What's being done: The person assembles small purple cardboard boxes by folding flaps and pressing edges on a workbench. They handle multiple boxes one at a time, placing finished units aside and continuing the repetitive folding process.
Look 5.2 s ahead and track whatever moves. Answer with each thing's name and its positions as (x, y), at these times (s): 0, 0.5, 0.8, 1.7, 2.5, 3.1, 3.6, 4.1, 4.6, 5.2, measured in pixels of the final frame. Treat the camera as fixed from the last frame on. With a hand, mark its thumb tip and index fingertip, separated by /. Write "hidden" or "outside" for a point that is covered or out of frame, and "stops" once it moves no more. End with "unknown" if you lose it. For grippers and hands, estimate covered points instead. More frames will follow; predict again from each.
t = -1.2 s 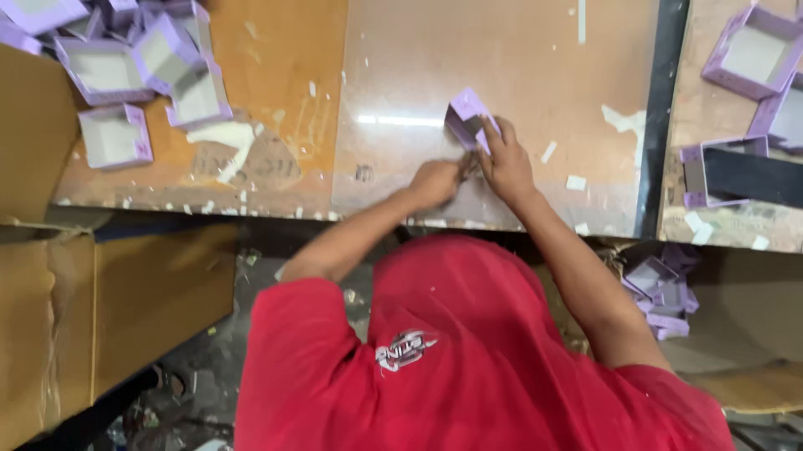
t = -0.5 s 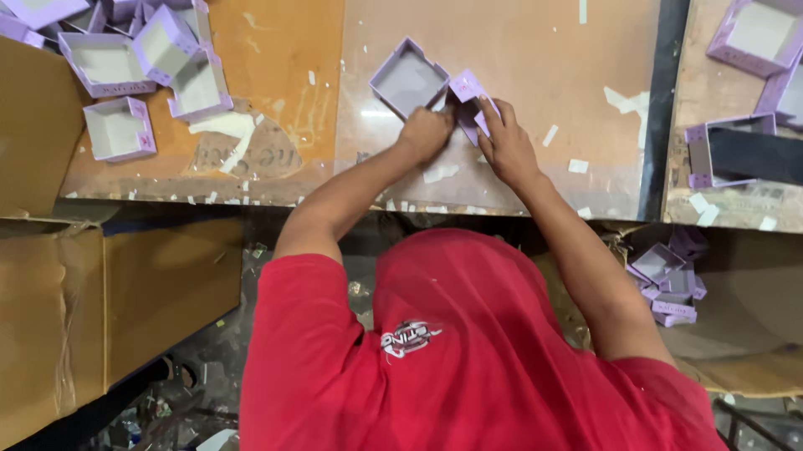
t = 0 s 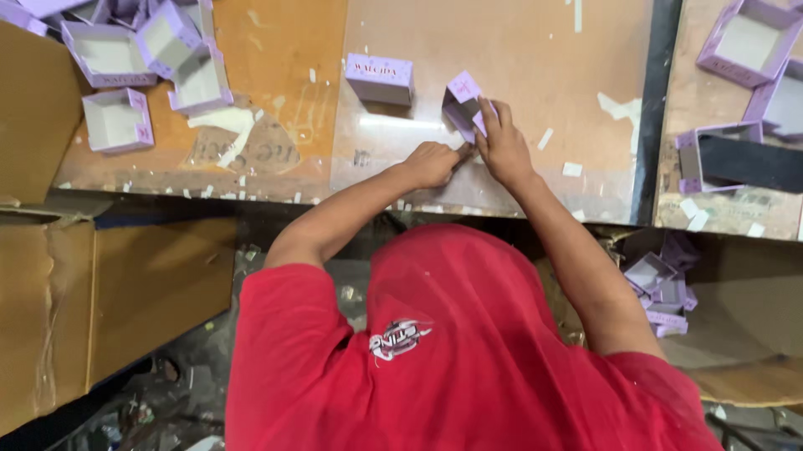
small purple cardboard box: (467, 106) (470, 103) (491, 115) (496, 115) (489, 118) (491, 113) (638, 244) hidden hidden hidden
small purple cardboard box: (379, 80) (379, 80) (379, 80) (379, 80) (379, 80) (379, 80) (389, 40) (469, 80) (500, 91) (481, 99)
flat wooden creasing tool: (462, 154) (469, 151) (468, 152) (465, 153) (451, 129) (456, 170) (387, 63) (447, 145) (450, 152) hidden
left hand: (444, 169)/(467, 143) (451, 163)/(466, 143) (435, 137)/(447, 109) (450, 165)/(468, 146) (449, 128)/(465, 110) (446, 177)/(466, 155) (386, 80)/(372, 32) (435, 147)/(436, 132) (454, 164)/(442, 136) (423, 151)/(429, 135)
right hand: (475, 132)/(481, 97) (481, 127)/(487, 93) (501, 141)/(521, 114) (480, 151)/(487, 145) (467, 154)/(483, 151) (472, 153)/(488, 149) (636, 261)/(662, 262) (613, 201)/(624, 174) (495, 125)/(527, 103) (479, 139)/(499, 120)

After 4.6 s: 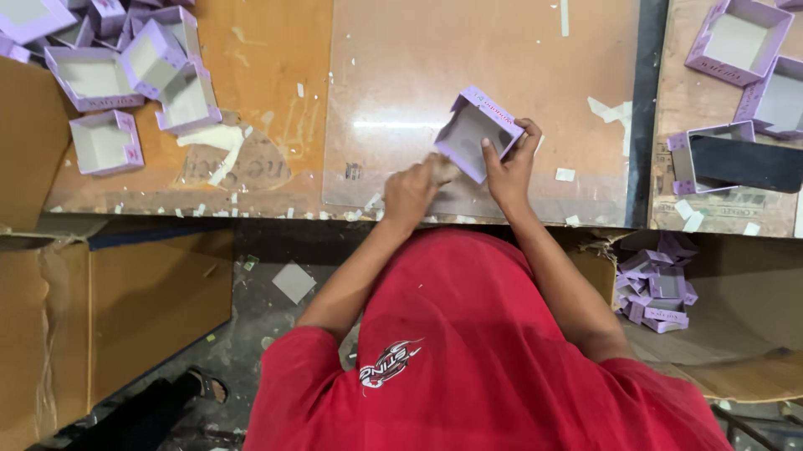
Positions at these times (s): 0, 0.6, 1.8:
small purple cardboard box: (478, 134) (462, 144) (472, 109)
flat wooden creasing tool: (443, 170) hidden (447, 139)
left hand: (447, 182)/(434, 155) (417, 168)/(422, 153) (438, 156)/(447, 126)
right hand: (486, 142)/(517, 120) (472, 156)/(490, 137) (492, 127)/(480, 87)

